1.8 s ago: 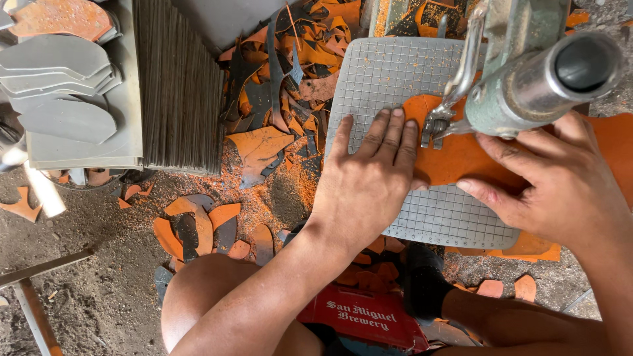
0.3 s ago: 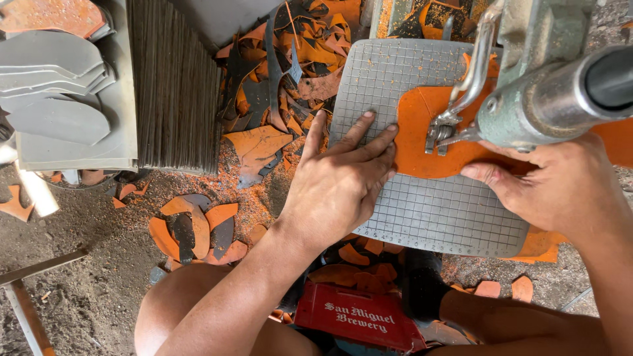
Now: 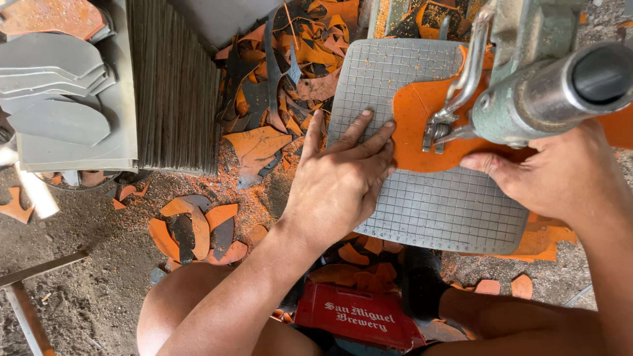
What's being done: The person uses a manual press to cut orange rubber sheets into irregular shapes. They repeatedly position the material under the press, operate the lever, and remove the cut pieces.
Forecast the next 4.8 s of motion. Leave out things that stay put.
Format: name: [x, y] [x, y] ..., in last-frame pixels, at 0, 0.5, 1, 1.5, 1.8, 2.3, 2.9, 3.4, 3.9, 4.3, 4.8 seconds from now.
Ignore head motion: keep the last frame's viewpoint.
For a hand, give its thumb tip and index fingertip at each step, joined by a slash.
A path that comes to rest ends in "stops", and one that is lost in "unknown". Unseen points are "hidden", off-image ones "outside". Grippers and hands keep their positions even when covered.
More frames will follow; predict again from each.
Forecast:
large wavy orange rubber sheet: [494, 146] [480, 91] [455, 79] [443, 71] [435, 66] [430, 55] [420, 50] [386, 60] [360, 70] [355, 69] [350, 69]
left hand: [386, 171]/[389, 154] [392, 169]/[391, 151] [399, 171]/[393, 150] [369, 164]/[386, 143] [379, 154]/[382, 152] [390, 149]/[381, 137] [399, 163]/[407, 107] [410, 173]/[395, 122] [422, 170]/[391, 127] [421, 163]/[391, 126] [423, 161]/[391, 125]
right hand: [472, 168]/[499, 151] [470, 143]/[491, 128] [483, 118]/[502, 102] [499, 87]/[502, 70] [490, 81]/[493, 65] [488, 71]/[495, 59] [497, 65]/[506, 55] [438, 193]/[450, 171] [446, 177]/[454, 164] [450, 170]/[457, 156] [452, 165]/[456, 150]

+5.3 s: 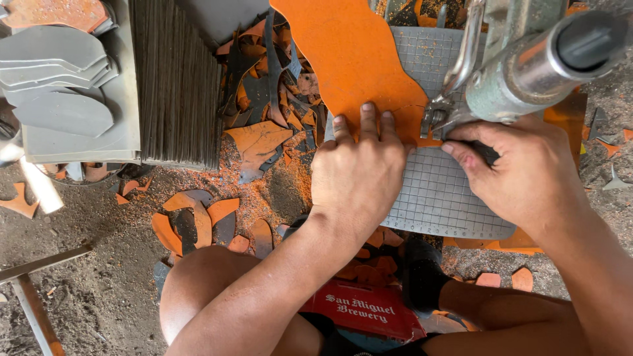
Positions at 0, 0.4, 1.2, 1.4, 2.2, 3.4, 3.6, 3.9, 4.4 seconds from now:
large wavy orange rubber sheet: [348, 53] [348, 53] [347, 49] [352, 47] [449, 22] [529, 135] [525, 131] [521, 132] [514, 146]
left hand: [407, 146]/[383, 112] [409, 143]/[384, 112] [409, 135]/[383, 103] [409, 134]/[385, 101] [382, 117]/[366, 96] [404, 154]/[394, 145] [401, 151]/[393, 138] [401, 150]/[394, 136] [394, 125]/[399, 108]
right hand: [452, 149]/[453, 134] [450, 143]/[452, 130] [451, 133]/[458, 124] [454, 133]/[459, 123] [494, 116]/[498, 115] [477, 175]/[504, 110] [472, 171]/[505, 111] [473, 168]/[500, 110] [468, 169]/[506, 132]

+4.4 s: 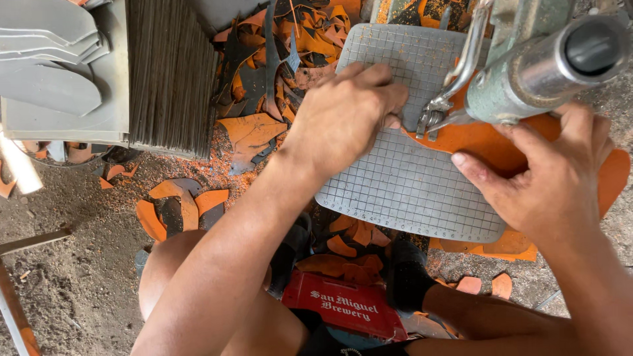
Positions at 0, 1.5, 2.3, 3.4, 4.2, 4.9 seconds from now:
large wavy orange rubber sheet: [509, 146] [471, 193] [433, 211] [417, 182] [417, 177] [419, 171]
left hand: [393, 119]/[399, 102] [415, 90]/[409, 75] [447, 280]/[411, 182] [418, 234]/[413, 169] [423, 222]/[413, 162] [428, 213]/[407, 146]
right hand: [462, 168]/[502, 133] [419, 184]/[488, 140] [432, 222]/[468, 198] [466, 221]/[452, 191] [469, 213]/[453, 182] [470, 203]/[457, 170]

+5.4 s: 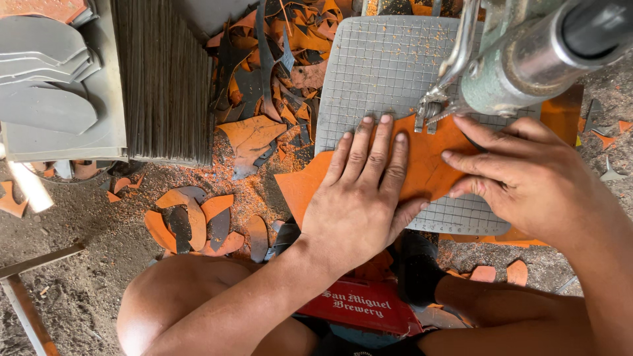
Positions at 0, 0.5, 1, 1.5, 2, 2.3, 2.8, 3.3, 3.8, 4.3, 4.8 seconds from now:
large wavy orange rubber sheet: [415, 163] [418, 154] [416, 144] [412, 132] [410, 120] [411, 111] [413, 92] [422, 75] [428, 59] [429, 40] [441, 30]
left hand: [425, 203]/[398, 135] [421, 193]/[403, 124] [425, 188]/[403, 107] [417, 178]/[409, 97] [410, 169]/[405, 93] [406, 163]/[406, 91] [397, 147]/[401, 82] [396, 134]/[407, 73] [398, 120]/[409, 59] [405, 106]/[410, 41] [412, 100]/[438, 70]
right hand: [469, 188]/[455, 155] [458, 181]/[451, 149] [454, 174]/[447, 139] [438, 171]/[447, 133] [431, 163]/[446, 129] [426, 156]/[446, 125] [437, 156]/[445, 127] [442, 153]/[449, 127] [475, 148]/[462, 124] [460, 156]/[459, 131] [447, 156]/[462, 125]

